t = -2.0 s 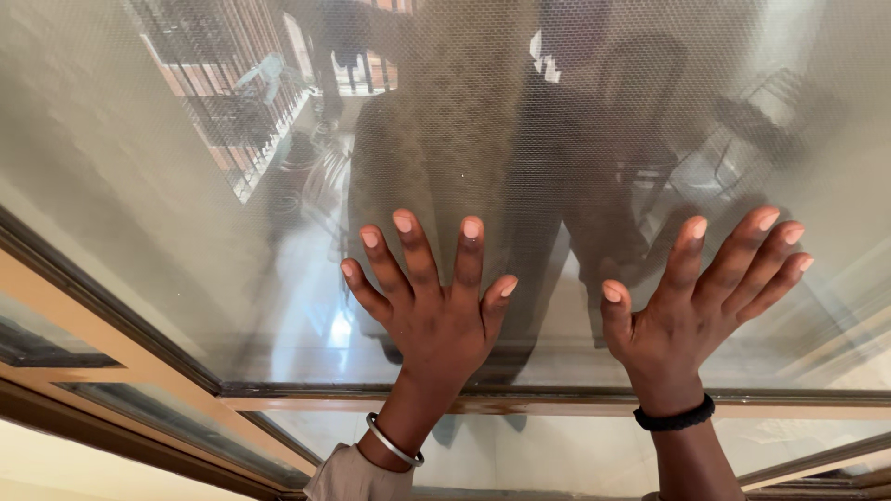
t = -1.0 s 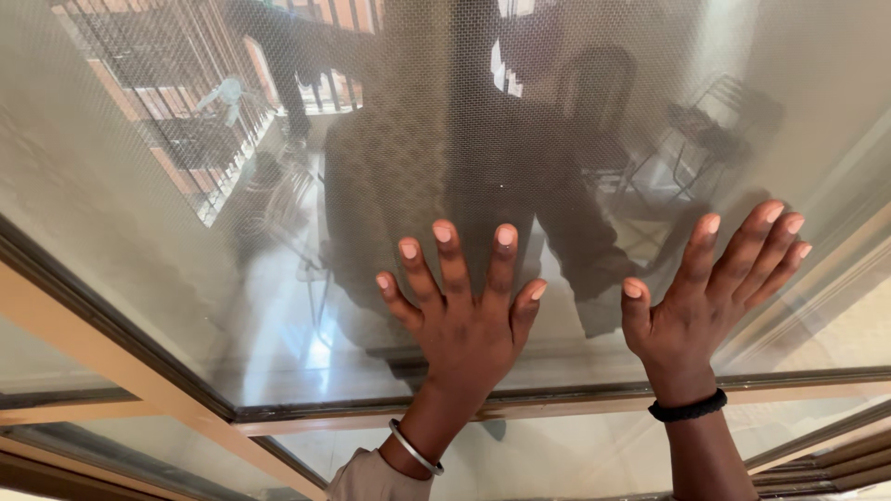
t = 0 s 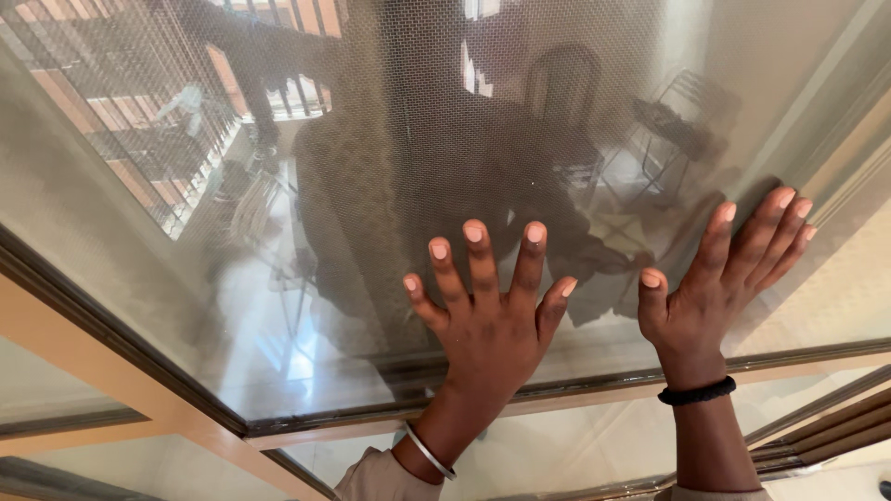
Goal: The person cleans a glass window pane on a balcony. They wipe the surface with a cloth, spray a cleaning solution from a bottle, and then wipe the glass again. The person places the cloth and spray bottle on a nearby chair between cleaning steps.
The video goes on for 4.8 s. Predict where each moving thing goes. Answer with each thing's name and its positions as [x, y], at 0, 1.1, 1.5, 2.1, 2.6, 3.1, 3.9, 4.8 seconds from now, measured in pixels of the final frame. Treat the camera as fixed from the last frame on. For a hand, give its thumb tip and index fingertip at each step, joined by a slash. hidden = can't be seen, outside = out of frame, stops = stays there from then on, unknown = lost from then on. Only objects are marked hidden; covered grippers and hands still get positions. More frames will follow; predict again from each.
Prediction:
brown-framed sliding glass door: [557, 202] [590, 194] [659, 184] [692, 178] [634, 204] [610, 210] [632, 211] [606, 226]
left hand: [570, 282]/[532, 230] [636, 267]/[610, 218] [692, 250]/[680, 196] [723, 260]/[727, 201] [470, 292]/[430, 251] [484, 284]/[443, 244] [543, 290]/[485, 253] [459, 308]/[421, 273]
right hand: [648, 268]/[726, 203] [708, 252]/[788, 186] [771, 233]/[863, 167] [785, 234]/[877, 172] [516, 288]/[528, 239] [516, 274]/[534, 224] [560, 278]/[583, 227] [600, 274]/[631, 223]

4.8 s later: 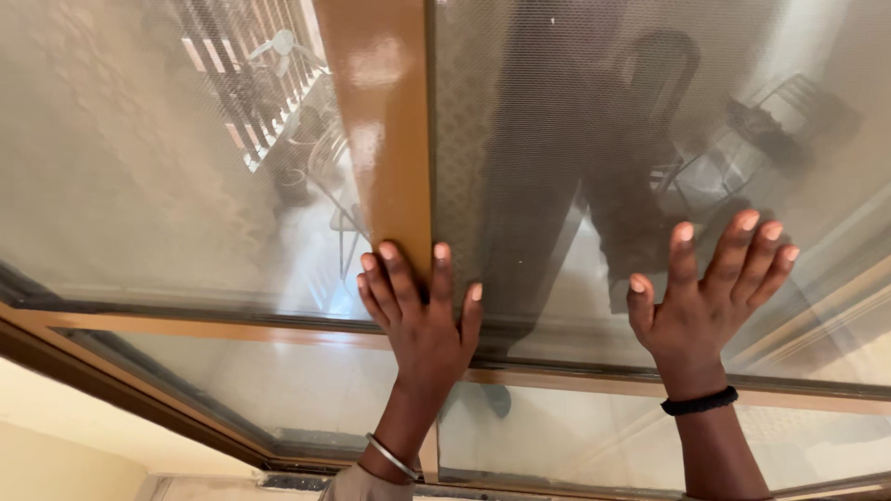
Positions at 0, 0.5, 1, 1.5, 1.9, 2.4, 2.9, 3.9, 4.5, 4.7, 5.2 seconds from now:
brown-framed sliding glass door: [654, 223] [648, 243] [648, 243] [648, 243] [648, 243] [648, 243] hidden hidden hidden hidden hidden
left hand: [476, 288]/[441, 246] [496, 316]/[482, 274] [424, 359]/[399, 317] [329, 441]/[283, 407] outside/[194, 498] outside outside unknown
right hand: [638, 274]/[685, 223] [569, 316]/[599, 272] [442, 378]/[441, 339] [363, 449]/[343, 411] outside/[262, 469] outside outside outside unknown

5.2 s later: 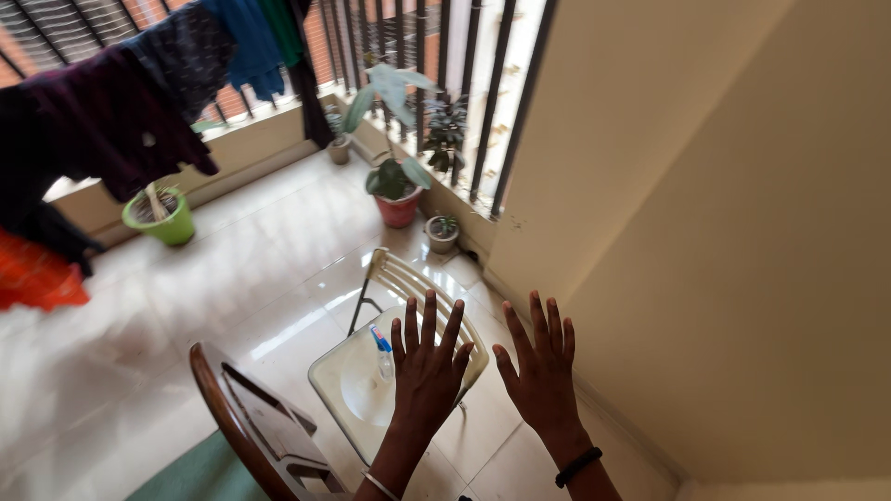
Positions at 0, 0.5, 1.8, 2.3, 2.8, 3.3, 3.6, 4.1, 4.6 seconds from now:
clear spray bottle with blue nozzle: [383, 354] [383, 354] [383, 354] [383, 354] [383, 354] [374, 350] [377, 353] [380, 349] [400, 334]
left hand: [470, 346]/[458, 300] [416, 343]/[395, 306] [383, 341]/[356, 318] [384, 347]/[353, 327] [378, 351]/[349, 333] [372, 350]/[345, 337] [369, 348]/[342, 337] [369, 345]/[341, 334] [369, 338]/[339, 327]
right hand: [496, 347]/[509, 302] [441, 342]/[440, 302] [399, 350]/[399, 313] [395, 365]/[392, 328] [387, 372]/[389, 335] [366, 365]/[368, 332] [365, 361]/[367, 335] [365, 351]/[368, 338] [381, 330]/[385, 318]

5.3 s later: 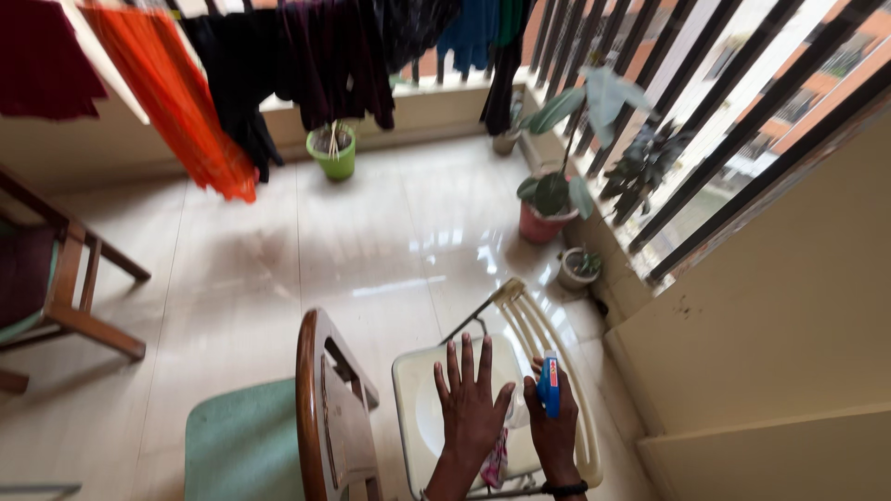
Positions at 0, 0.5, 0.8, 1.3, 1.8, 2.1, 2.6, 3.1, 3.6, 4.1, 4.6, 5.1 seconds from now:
clear spray bottle with blue nozzle: [546, 392] [571, 393] [611, 396] [660, 423] [733, 486] outside outside outside outside outside hidden hidden
left hand: [513, 385]/[485, 338] [537, 389]/[516, 336] [564, 385]/[551, 326] [611, 405]/[608, 341] [682, 453]/[690, 384] outside/[767, 438] outside outside outside outside unknown
right hand: [527, 380]/[539, 361] [562, 381]/[576, 360] [605, 384]/[625, 363] [659, 409]/[676, 391] [737, 471]/[761, 456] outside outside outside outside unknown

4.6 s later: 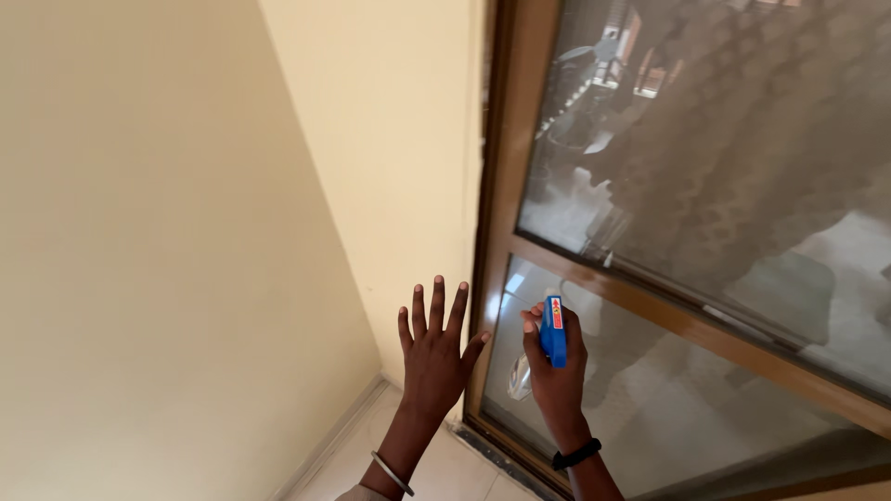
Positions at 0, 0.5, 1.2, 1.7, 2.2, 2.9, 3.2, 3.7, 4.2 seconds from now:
clear spray bottle with blue nozzle: [547, 342] [607, 312] [599, 273] [587, 241] [596, 236] [562, 228] [554, 222] [556, 220] [565, 211]
left hand: [487, 335]/[461, 285] [573, 321]/[552, 265] [576, 301]/[569, 242] [578, 268]/[584, 211] [600, 266]/[598, 208] [593, 232]/[578, 205] [586, 225]/[568, 200] [586, 220]/[565, 197] [593, 212]/[576, 191]
right hand: [528, 325]/[539, 310] [584, 298]/[598, 277] [573, 262]/[597, 242] [562, 236]/[576, 225] [603, 288]/[665, 216] [585, 270]/[630, 212] [586, 259]/[629, 190] [603, 255]/[645, 199] [622, 204]/[644, 158]

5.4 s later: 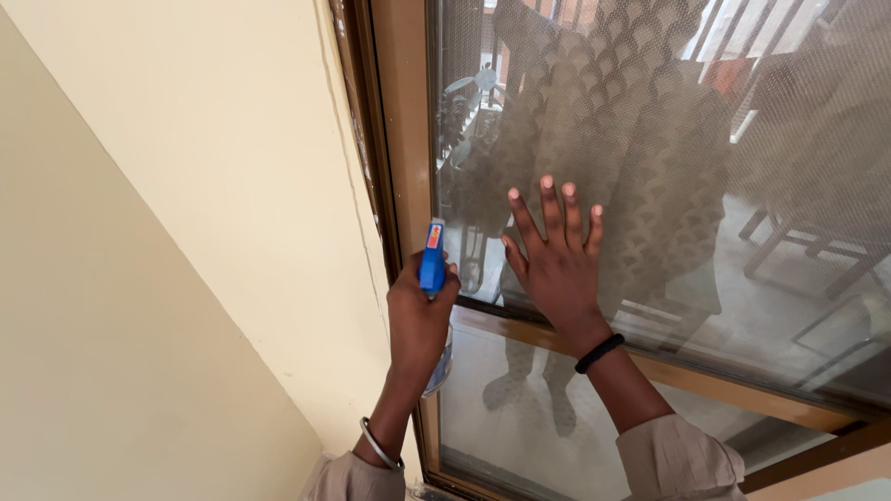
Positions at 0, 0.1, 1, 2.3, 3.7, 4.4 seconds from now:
clear spray bottle with blue nozzle: [433, 271] [439, 276] [442, 293] [478, 261] [432, 260] [502, 260]
left hand: [455, 271]/[442, 255] [461, 275]/[446, 259] [461, 295]/[451, 285] [501, 265]/[487, 250] [454, 253]/[444, 239] [525, 260]/[512, 250]
right hand: [504, 239]/[516, 194] [506, 239]/[517, 194] [521, 239]/[530, 199] [539, 244]/[548, 204] [511, 247]/[524, 203] [553, 247]/[569, 203]

